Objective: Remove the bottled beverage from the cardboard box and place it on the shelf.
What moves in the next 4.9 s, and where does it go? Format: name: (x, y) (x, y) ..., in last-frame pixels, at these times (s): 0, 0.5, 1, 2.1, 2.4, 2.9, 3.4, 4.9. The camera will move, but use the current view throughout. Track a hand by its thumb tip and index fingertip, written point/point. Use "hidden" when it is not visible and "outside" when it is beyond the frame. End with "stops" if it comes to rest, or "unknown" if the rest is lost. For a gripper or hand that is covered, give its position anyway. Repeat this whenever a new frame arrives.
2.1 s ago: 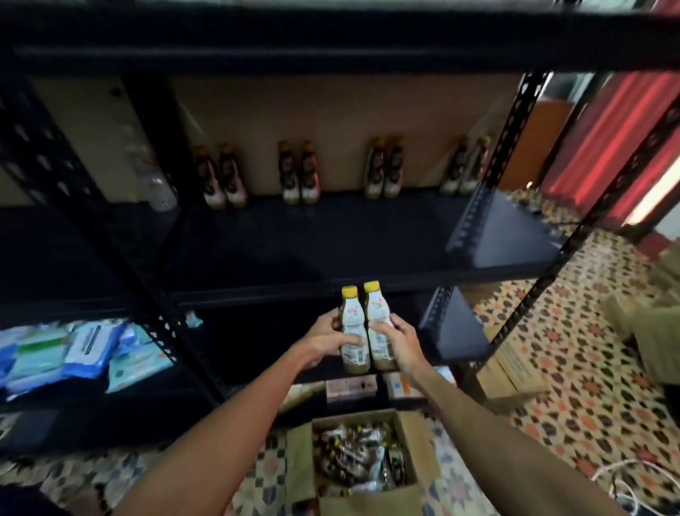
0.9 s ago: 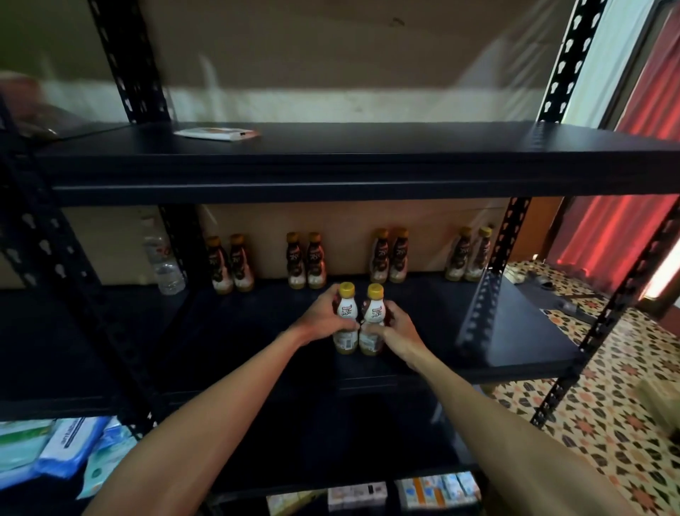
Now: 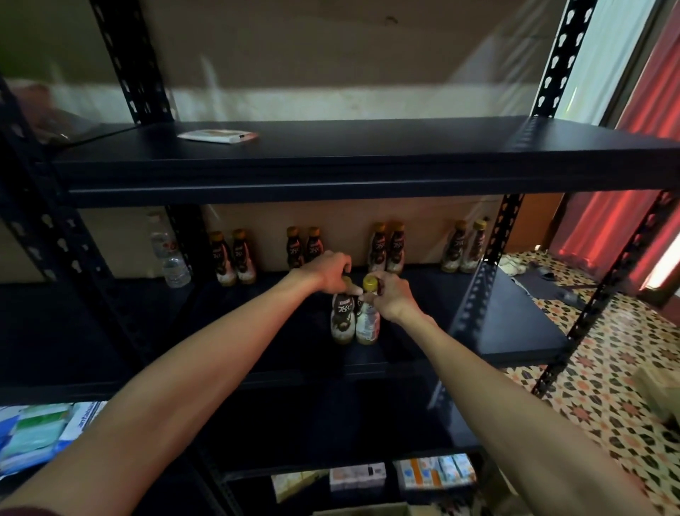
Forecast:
yellow-capped coffee bottle: (343, 314) (341, 316) (340, 316) (311, 308) (258, 306) (194, 298) (185, 292) (190, 298)
yellow-capped coffee bottle: (369, 312) (367, 314) (367, 314) (335, 306) (283, 299) (218, 293) (206, 285) (215, 296)
left hand: (357, 291)/(348, 275) (346, 298)/(349, 283) (346, 298)/(350, 281) (314, 293)/(317, 280) (257, 287)/(266, 281) (195, 279)/(203, 272) (194, 251)/(195, 252) (324, 375)/(325, 350)
right hand: (361, 297)/(365, 285) (354, 289)/(364, 276) (365, 287)/(360, 278) (339, 299)/(327, 277) (287, 294)/(278, 278) (222, 284)/(212, 272) (209, 272)/(201, 272) (329, 368)/(338, 333)

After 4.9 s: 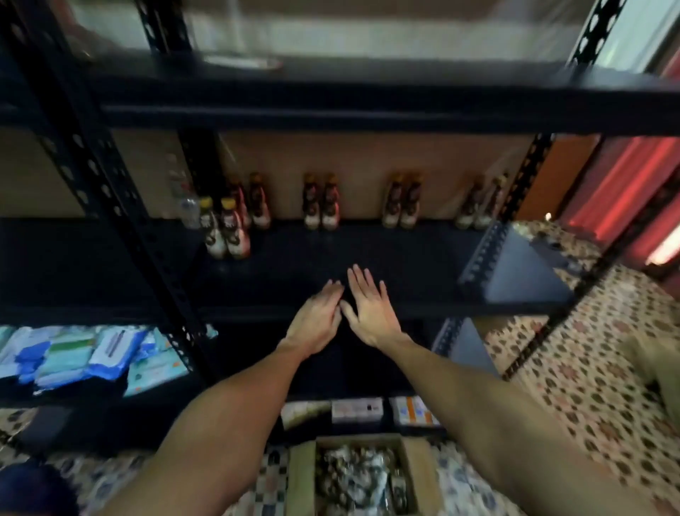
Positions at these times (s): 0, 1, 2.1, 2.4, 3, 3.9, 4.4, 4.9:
yellow-capped coffee bottle: hidden (375, 446) (357, 475) (358, 471) (354, 494) (348, 502) (343, 443) (342, 348)
yellow-capped coffee bottle: hidden hidden outside (363, 507) (372, 488) (369, 489) (368, 441) (371, 343)
left hand: (338, 309)/(340, 286) (373, 479)/(374, 471) (348, 473)/(336, 469) (356, 455)/(343, 457) (353, 463)/(360, 478) (357, 462)/(360, 476) (354, 415)/(357, 422) (354, 320)/(358, 325)
right hand: (343, 302)/(352, 271) (392, 489)/(392, 478) outside/(369, 506) (370, 511)/(375, 492) (371, 493)/(369, 489) (360, 483)/(361, 481) (359, 442)/(355, 432) (360, 344)/(355, 329)

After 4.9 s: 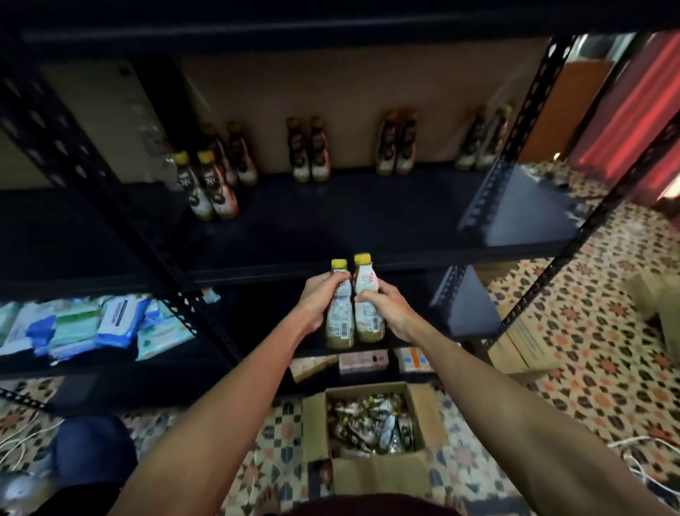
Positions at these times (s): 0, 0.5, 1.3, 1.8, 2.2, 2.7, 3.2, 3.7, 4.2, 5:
yellow-capped coffee bottle: (340, 305) (332, 216) (330, 210) (329, 211) (328, 214) (329, 212) (329, 212) (328, 212) (287, 202) (246, 190)
yellow-capped coffee bottle: (368, 299) (361, 211) (355, 206) (355, 207) (354, 208) (355, 210) (353, 206) (352, 208) (310, 199) (268, 186)
left hand: (349, 277)/(354, 282) (344, 184)/(344, 184) (328, 181)/(337, 165) (328, 185)/(339, 170) (331, 192)/(329, 178) (335, 192)/(327, 166) (334, 193)/(327, 163) (330, 191)/(328, 169) (285, 180)/(285, 163) (232, 152)/(234, 137)
right hand: (357, 301)/(351, 286) (348, 211)/(354, 201) (339, 184)/(347, 165) (352, 190)/(347, 177) (351, 191)/(346, 175) (349, 177)/(345, 169) (346, 180)/(340, 165) (349, 200)/(346, 179) (308, 192)/(304, 172) (265, 179)/(269, 164)

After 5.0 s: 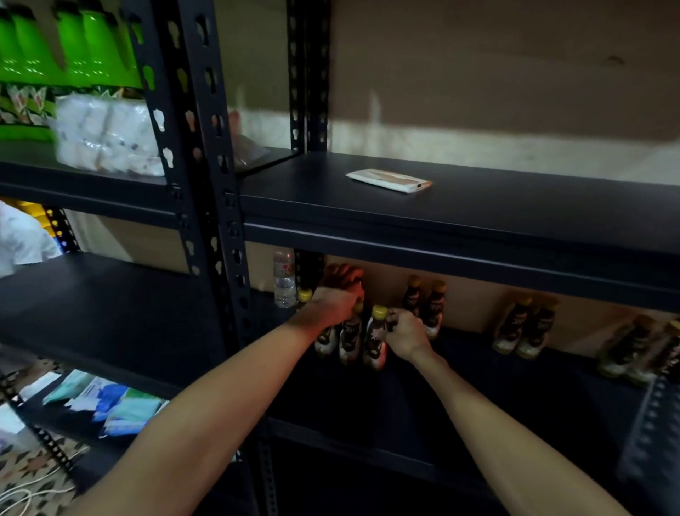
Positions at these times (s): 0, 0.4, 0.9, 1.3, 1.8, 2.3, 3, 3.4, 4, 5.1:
left hand: (356, 305)/(360, 289) (356, 312)/(361, 283) (365, 357)/(355, 321) (370, 406)/(360, 366) outside/(386, 480) outside outside outside outside outside
right hand: (378, 335)/(385, 318) (374, 339)/(389, 317) (381, 355)/(403, 318) (380, 400)/(405, 366) outside/(425, 475) outside outside outside outside outside

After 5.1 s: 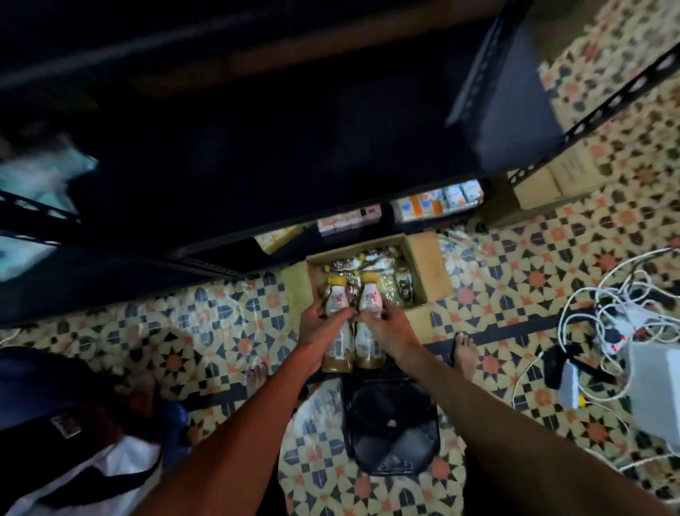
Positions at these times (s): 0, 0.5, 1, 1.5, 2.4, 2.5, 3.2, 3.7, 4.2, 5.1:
yellow-capped coffee bottle: (338, 325) (321, 300) (258, 124) outside outside outside outside outside outside outside
yellow-capped coffee bottle: (370, 321) (369, 292) (346, 107) outside outside outside outside outside outside outside
left hand: (355, 310)/(346, 303) (343, 291)/(326, 276) (274, 87)/(238, 29) unknown
right hand: (351, 313)/(364, 306) (337, 297)/(350, 275) (287, 109)/(281, 49) unknown

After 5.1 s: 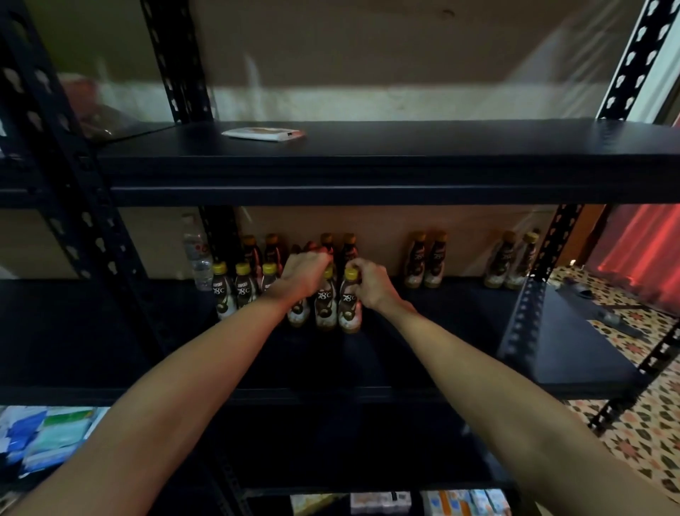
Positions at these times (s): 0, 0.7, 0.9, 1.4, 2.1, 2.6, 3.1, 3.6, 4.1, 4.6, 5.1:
left hand: (327, 279)/(329, 262) (326, 278)/(326, 246) (324, 289)/(325, 262) (360, 388)/(359, 358) outside outside outside outside outside outside outside
right hand: (350, 292)/(347, 273) (341, 293)/(343, 270) (343, 291)/(352, 260) (368, 381)/(378, 341) outside outside outside outside outside outside outside

